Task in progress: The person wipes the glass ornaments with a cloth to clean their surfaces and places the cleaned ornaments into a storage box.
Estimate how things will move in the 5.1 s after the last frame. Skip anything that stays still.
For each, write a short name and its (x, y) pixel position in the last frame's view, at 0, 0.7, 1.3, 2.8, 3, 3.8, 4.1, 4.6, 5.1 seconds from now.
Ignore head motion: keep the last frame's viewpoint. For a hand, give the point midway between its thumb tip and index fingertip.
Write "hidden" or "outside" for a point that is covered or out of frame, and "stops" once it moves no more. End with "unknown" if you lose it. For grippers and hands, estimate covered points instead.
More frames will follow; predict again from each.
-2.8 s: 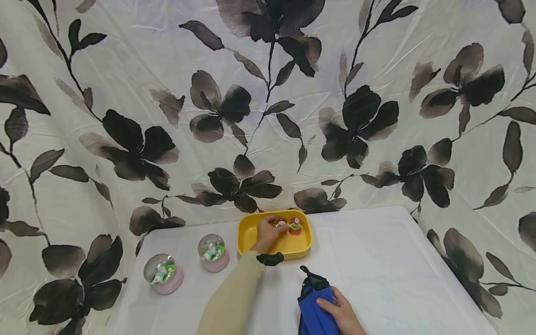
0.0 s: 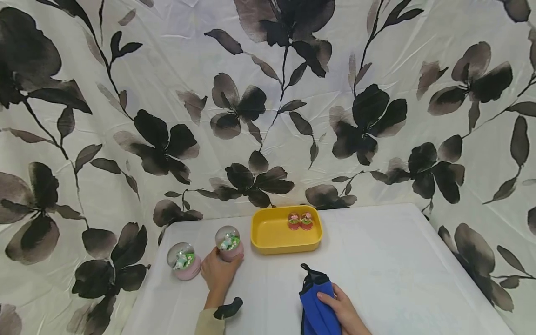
glass snow globe with pink base: (229, 243) (229, 242) (221, 245) (265, 275) (275, 280) (283, 297) (282, 291) (282, 288) (286, 287)
blue cloth with black trim: (318, 303) (318, 303) (322, 305) (332, 290) (330, 283) (308, 297) (310, 296) stops
left hand: (224, 249) (224, 248) (216, 252) (250, 274) (258, 279) (274, 291) (272, 287) stops
right hand: (311, 285) (311, 284) (314, 284) (326, 269) (325, 265) (300, 274) (301, 271) (299, 274) (304, 272)

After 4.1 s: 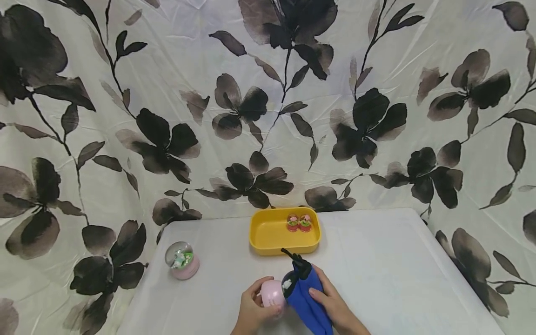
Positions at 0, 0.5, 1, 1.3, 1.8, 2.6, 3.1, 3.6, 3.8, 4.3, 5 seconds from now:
right hand: (299, 272) (297, 274) (302, 273) (299, 273) (288, 279) (306, 267) (302, 263) (295, 269) (291, 275) (295, 273) (295, 279)

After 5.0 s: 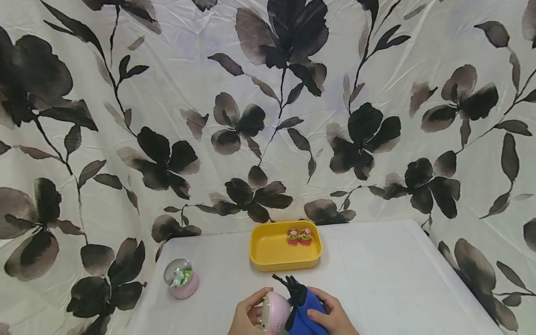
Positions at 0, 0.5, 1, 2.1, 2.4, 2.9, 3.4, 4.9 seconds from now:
glass snow globe with pink base: (281, 314) (282, 308) (282, 303) (274, 315) (280, 317) (284, 308) (282, 304) (285, 299)
right hand: (297, 294) (305, 292) (296, 291) (289, 297) (300, 295) (304, 290) (297, 289) (306, 278)

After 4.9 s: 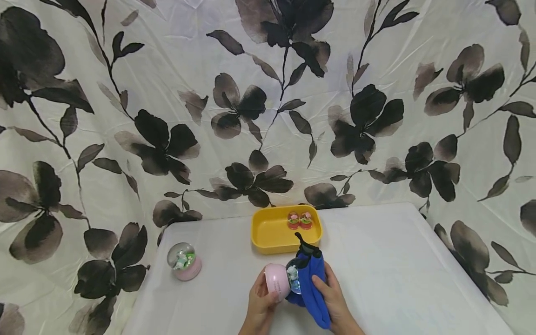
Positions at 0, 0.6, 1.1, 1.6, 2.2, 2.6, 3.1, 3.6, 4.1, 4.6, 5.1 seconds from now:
glass snow globe with pink base: (286, 281) (286, 284) (289, 293) (274, 296) (282, 298) (286, 291) (288, 284) (290, 286) (290, 286) (284, 286) (284, 294)
blue cloth with black trim: (312, 283) (310, 286) (312, 294) (301, 303) (308, 296) (311, 293) (311, 289) (313, 290) (314, 290) (308, 290) (314, 295)
left hand: (270, 275) (275, 283) (285, 290) (266, 292) (265, 286) (266, 282) (271, 281) (273, 283) (275, 282) (278, 282) (275, 290)
right hand: (306, 261) (305, 263) (306, 271) (287, 279) (297, 275) (306, 270) (310, 269) (308, 268) (309, 268) (301, 267) (297, 274)

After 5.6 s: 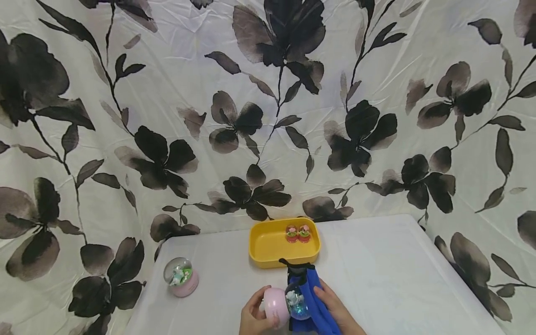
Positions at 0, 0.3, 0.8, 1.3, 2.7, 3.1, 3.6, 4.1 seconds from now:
glass snow globe with pink base: (286, 304) (285, 297) (285, 296) (279, 299) (277, 293) (265, 295) stops
left hand: (268, 296) (269, 293) (276, 295) (273, 295) (272, 284) (258, 283) (254, 285) (251, 285)
right hand: (305, 276) (304, 273) (304, 276) (295, 281) (305, 286) (321, 280) (319, 280) (315, 279)

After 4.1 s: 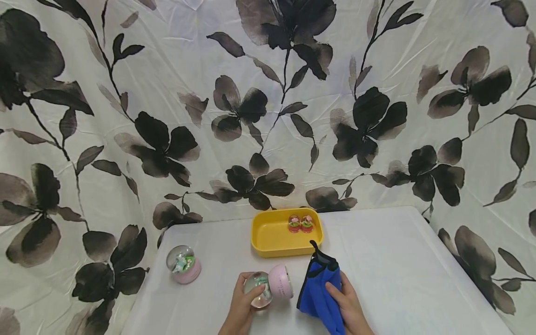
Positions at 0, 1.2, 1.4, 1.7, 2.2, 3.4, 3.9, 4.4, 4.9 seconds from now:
glass snow globe with pink base: (268, 287) (277, 290) (278, 289) (278, 290) (278, 287) (280, 284) (278, 283) (275, 287) (274, 295)
blue cloth with black trim: (321, 292) (302, 294) (304, 291) (300, 294) (305, 298) (308, 288) (301, 287) (300, 294) (309, 305)
left hand: (254, 275) (269, 277) (273, 276) (274, 279) (278, 283) (271, 274) (274, 275) (275, 281) (277, 292)
right hand: (318, 270) (293, 271) (296, 269) (292, 278) (292, 273) (301, 260) (293, 263) (290, 268) (286, 283)

